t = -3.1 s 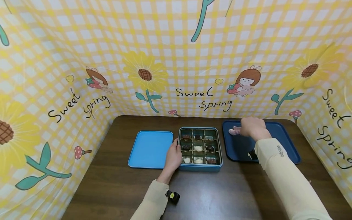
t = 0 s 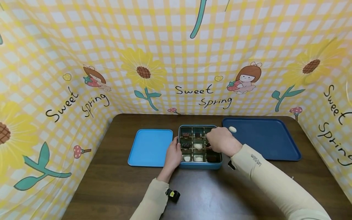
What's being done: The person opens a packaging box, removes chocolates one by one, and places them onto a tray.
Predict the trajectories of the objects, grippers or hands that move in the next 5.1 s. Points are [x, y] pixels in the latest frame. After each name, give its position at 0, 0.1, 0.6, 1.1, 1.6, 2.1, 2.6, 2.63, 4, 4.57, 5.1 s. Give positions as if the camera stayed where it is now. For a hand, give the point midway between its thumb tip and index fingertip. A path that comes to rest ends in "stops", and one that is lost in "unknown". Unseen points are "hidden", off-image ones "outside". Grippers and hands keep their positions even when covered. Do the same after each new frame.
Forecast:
pink tongs: [208, 145] [208, 145] [210, 144] [214, 137] [228, 128] [242, 123] [247, 128] [247, 129] [229, 118] [208, 134] [202, 141]
dark oval chocolate: hidden hidden [209, 144] [211, 136] [223, 126] [237, 122] [242, 128] [242, 128] hidden hidden [242, 130]
right hand: [207, 145] [207, 145] [210, 143] [215, 137] [229, 130] [242, 127] [245, 130] [245, 130] [229, 123] [208, 136] [203, 142]

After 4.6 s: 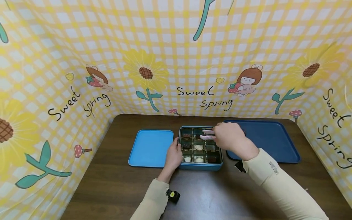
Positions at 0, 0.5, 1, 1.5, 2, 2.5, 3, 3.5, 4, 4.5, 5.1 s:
pink tongs: [208, 135] [203, 141] [202, 132] [200, 134] [198, 134] [201, 133] [212, 125] [239, 124] [241, 135] [239, 137] [240, 129]
dark square chocolate: [198, 136] hidden hidden hidden [198, 135] [199, 132] [207, 124] [234, 122] [236, 134] [234, 136] [234, 136]
right hand: [208, 137] [204, 143] [203, 134] [199, 133] [197, 134] [202, 132] [213, 127] [237, 126] [239, 137] [238, 138] [238, 133]

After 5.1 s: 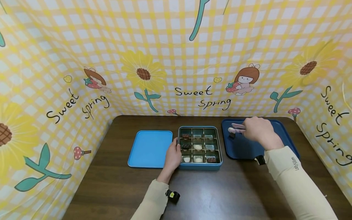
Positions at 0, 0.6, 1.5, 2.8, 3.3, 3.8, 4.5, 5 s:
pink tongs: [238, 128] [217, 125] [199, 145] [199, 145] [202, 142] [209, 134] [233, 132] [243, 132]
white oval chocolate: [197, 147] [197, 147] [197, 147] [196, 146] [197, 144] [203, 134] [225, 132] [235, 132]
right hand: [237, 132] [215, 127] [199, 144] [198, 145] [202, 142] [210, 135] [231, 134] [241, 134]

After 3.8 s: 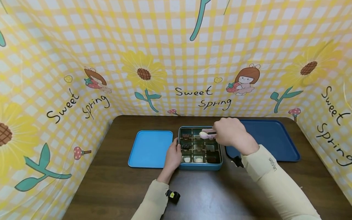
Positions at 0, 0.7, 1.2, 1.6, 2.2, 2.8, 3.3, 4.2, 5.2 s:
pink tongs: [210, 134] [234, 133] [244, 132] [251, 134] [251, 136] [249, 138] [246, 129] [196, 130] [185, 136]
white oval chocolate: [203, 134] [225, 133] [235, 133] [243, 134] [243, 137] stops
right hand: [210, 135] [231, 134] [241, 134] [249, 136] [248, 138] [247, 140] [244, 132] [195, 131] [183, 133]

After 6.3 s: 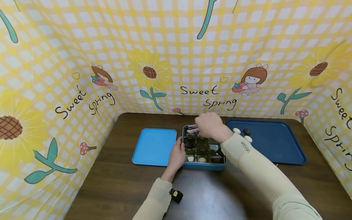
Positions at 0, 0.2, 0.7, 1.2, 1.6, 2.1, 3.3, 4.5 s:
pink tongs: [193, 129] [199, 127] [219, 124] [241, 123] [254, 125] [260, 129] [257, 125] [199, 138]
brown rectangular chocolate: [191, 128] [196, 126] [215, 123] [236, 121] [249, 123] [255, 129] [256, 132] [256, 132]
right hand: [195, 129] [202, 127] [220, 126] [240, 125] [252, 127] [259, 132] [255, 130] [198, 139]

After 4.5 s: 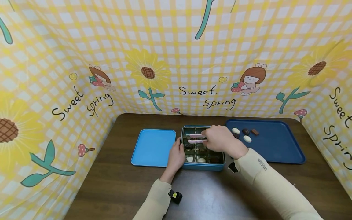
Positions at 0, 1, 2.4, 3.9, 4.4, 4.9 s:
pink tongs: [198, 139] [187, 145] [191, 140] [224, 132] [243, 134] [260, 134]
dark ridged chocolate: [189, 145] [187, 145] [187, 139] [219, 131] [236, 132] [252, 132]
right hand: [197, 139] [188, 144] [193, 141] [223, 132] [240, 135] [256, 135]

